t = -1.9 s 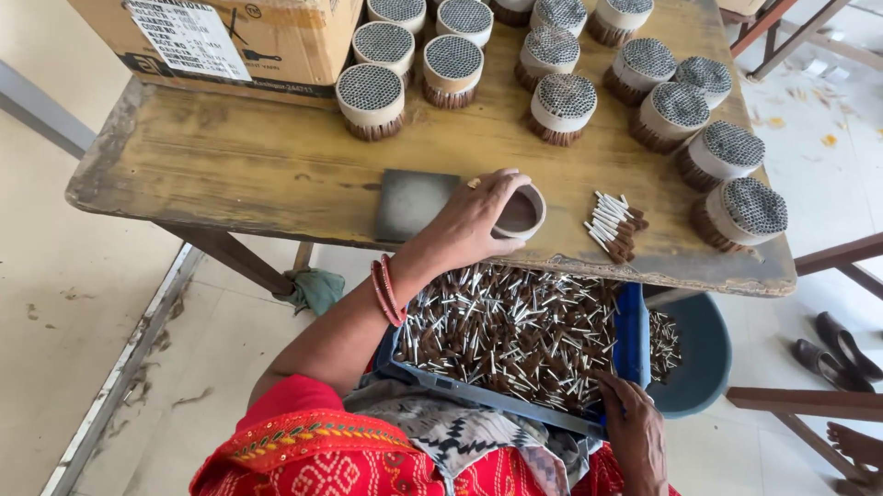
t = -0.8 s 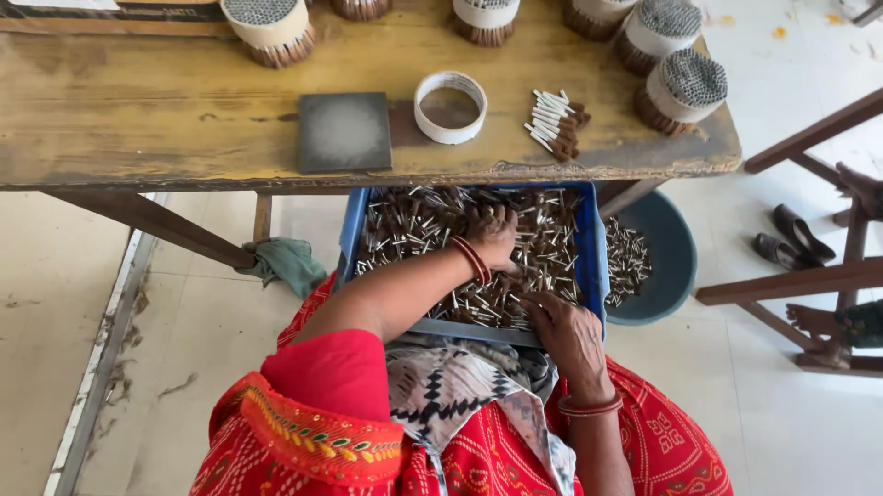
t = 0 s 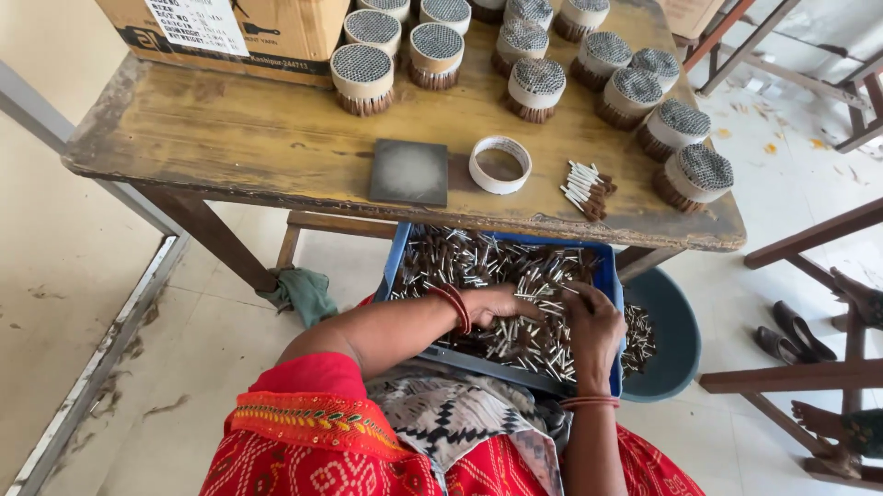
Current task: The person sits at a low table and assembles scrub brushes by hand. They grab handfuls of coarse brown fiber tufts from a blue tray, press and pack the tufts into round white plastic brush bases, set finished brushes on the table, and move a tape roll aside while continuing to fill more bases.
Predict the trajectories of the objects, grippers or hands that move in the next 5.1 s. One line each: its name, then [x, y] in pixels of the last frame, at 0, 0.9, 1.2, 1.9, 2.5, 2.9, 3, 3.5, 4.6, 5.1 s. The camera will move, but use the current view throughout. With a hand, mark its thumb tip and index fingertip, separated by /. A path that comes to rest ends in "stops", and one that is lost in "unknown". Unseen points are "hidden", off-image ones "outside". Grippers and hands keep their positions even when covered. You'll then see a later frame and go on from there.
bunch of brown brush tufts with white stems: [528, 299] [528, 299] [543, 307] [547, 295] [552, 270] [556, 278] [545, 292] [539, 279] [553, 284] [556, 281]
left hand: [544, 315]/[535, 319] [552, 276]/[545, 293] [549, 327]/[549, 308] [546, 312]/[544, 294] [563, 290]/[556, 270] [563, 301]/[559, 290] [568, 277]/[565, 281] [558, 266]/[562, 265] [556, 310]/[551, 293] [559, 307]/[561, 297]
right hand: [560, 296]/[563, 288] [550, 295]/[553, 281] [550, 304]/[561, 286] [552, 294]/[564, 274] [569, 283]/[580, 264] [582, 287]/[581, 276] [583, 286]/[583, 276] [527, 300]/[570, 249] [569, 291]/[574, 280] [537, 301]/[578, 260]

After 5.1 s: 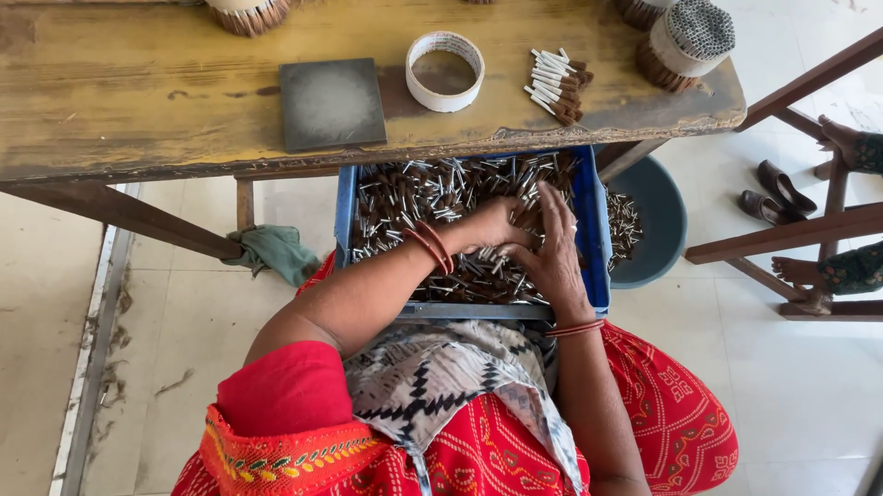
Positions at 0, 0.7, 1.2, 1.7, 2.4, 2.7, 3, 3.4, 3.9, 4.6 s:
bunch of brown brush tufts with white stems: [524, 214] [512, 216] [520, 215] [502, 200] [517, 217] [515, 212] [508, 204] [514, 200] [510, 212] [517, 200]
left hand: [534, 239]/[536, 226] [540, 206]/[540, 206] [528, 237]/[530, 216] [519, 176]/[524, 177] [533, 225]/[539, 215] [524, 237]/[522, 216] [530, 209]/[527, 202] [524, 226]/[517, 212] [531, 214]/[537, 209] [536, 193]/[540, 202]
right hand: [504, 245]/[544, 189] [526, 230]/[533, 212] [530, 227]/[532, 206] [531, 226]/[519, 203] [490, 242]/[528, 189] [514, 235]/[524, 204] [545, 215]/[544, 204] [532, 216]/[539, 199] [493, 242]/[521, 187] [516, 229]/[525, 207]

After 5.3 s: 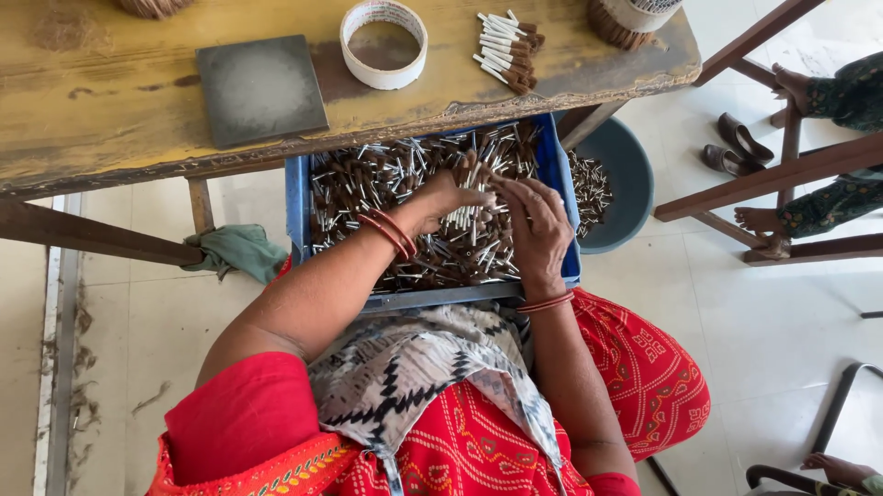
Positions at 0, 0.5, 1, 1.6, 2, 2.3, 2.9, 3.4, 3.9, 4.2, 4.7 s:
bunch of brown brush tufts with white stems: [473, 182] [482, 182] [475, 206] [474, 194] [464, 176] [480, 178] [490, 188] [483, 187] [476, 211] [478, 209] [500, 213]
left hand: [495, 201]/[492, 190] [494, 207]/[491, 193] [497, 224]/[508, 211] [491, 218]/[499, 193] [482, 164]/[485, 169] [496, 171]/[500, 174] [509, 207]/[517, 188] [497, 205]/[495, 194] [495, 235]/[507, 219] [491, 233]/[500, 210] [501, 232]/[511, 164]
right hand: [502, 197]/[506, 182] [497, 203]/[500, 188] [453, 237]/[475, 174] [452, 231]/[468, 166] [469, 226]/[458, 208] [490, 204]/[491, 187] [523, 190]/[515, 184] [504, 204]/[501, 192] [456, 242]/[469, 179] [462, 238]/[477, 173] [512, 197]/[508, 191]

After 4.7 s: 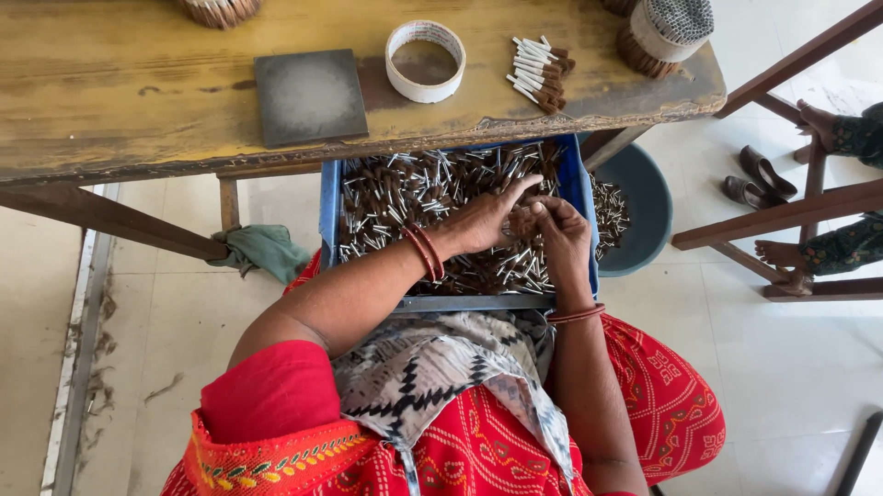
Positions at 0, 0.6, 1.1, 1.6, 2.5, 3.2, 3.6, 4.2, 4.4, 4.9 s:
bunch of brown brush tufts with white stems: [521, 222] [493, 182] [491, 190] [499, 191] [503, 215] [523, 212] [525, 205] [512, 190] [506, 178] [512, 194]
left hand: [521, 241]/[536, 174] [516, 189]/[515, 183] [512, 184]/[516, 184] [513, 179]/[513, 175] [518, 234]/[530, 206] [524, 235]/[537, 172] [530, 229]/[536, 181] [521, 216]/[519, 173] [522, 207]/[521, 174] [516, 211]/[517, 162]
right hand: [535, 206]/[531, 200] [524, 208]/[524, 195] [513, 219]/[508, 211] [520, 215]/[506, 204] [480, 243]/[504, 176] [532, 201]/[532, 193] [549, 197]/[548, 190] [529, 208]/[529, 194] [531, 208]/[532, 196] [522, 208]/[532, 190]

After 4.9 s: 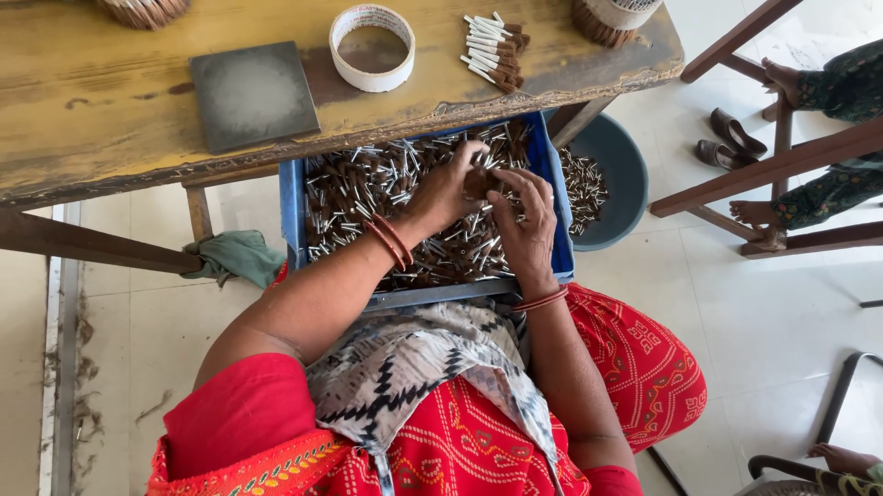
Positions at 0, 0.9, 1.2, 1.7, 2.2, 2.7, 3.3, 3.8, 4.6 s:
bunch of brown brush tufts with white stems: [479, 182] [472, 200] [475, 198] [478, 182] [481, 177] [478, 182] [473, 186] [496, 197] [376, 52]
left hand: [486, 198]/[482, 148] [490, 210]/[495, 188] [491, 222]/[502, 205] [471, 195]/[473, 172] [476, 186]/[477, 151] [475, 193]/[483, 168] [490, 203]/[495, 181] [498, 234]/[502, 155] [490, 245]/[484, 245]
right hand: [489, 195]/[497, 176] [453, 224]/[480, 164] [457, 231]/[474, 162] [465, 213]/[490, 159] [470, 203]/[476, 179] [461, 214]/[463, 194] [458, 219]/[486, 161] [461, 201]/[478, 180] [326, 24]/[339, 1]

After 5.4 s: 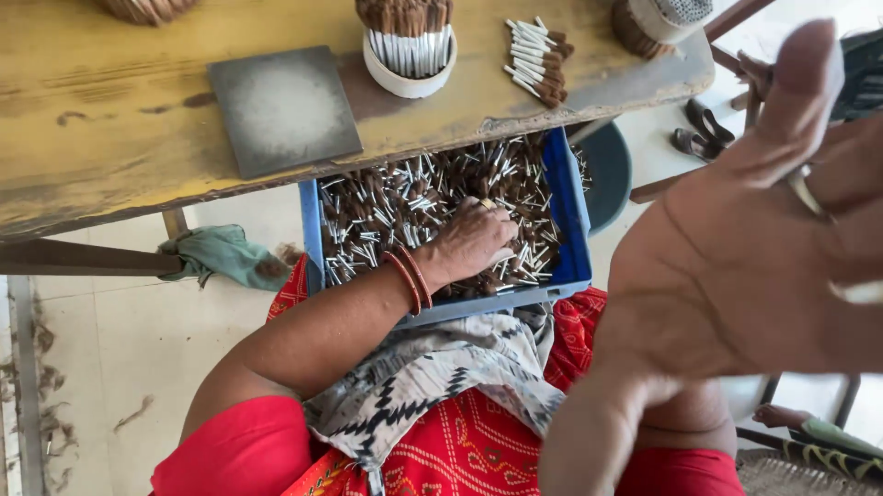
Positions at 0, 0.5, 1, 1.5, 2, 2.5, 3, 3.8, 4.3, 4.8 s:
handful of brown brush tufts with white stems: hidden hidden hidden hidden hidden hidden [506, 226] [493, 224] [484, 203] [492, 218]
blue plastic tray of tufts: [441, 225] [441, 225] [441, 225] [441, 225] [438, 223] [442, 220] [454, 239] stops
left hand: [512, 257]/[504, 239] [513, 257]/[504, 239] [510, 256]/[502, 240] [480, 218]/[463, 187] [464, 227]/[404, 174] [408, 211]/[412, 157] [495, 254]/[495, 210] [492, 246]/[487, 216] [498, 217]/[489, 209] [502, 201]/[505, 215]
right hand: [496, 250]/[734, 62] [541, 267]/[649, 181] [590, 306]/[614, 263] [543, 227]/[566, 187] [573, 224]/[563, 218] [576, 222]/[566, 218] [512, 254]/[538, 191] [498, 243]/[510, 217] [515, 229]/[519, 210] [518, 231]/[519, 217]

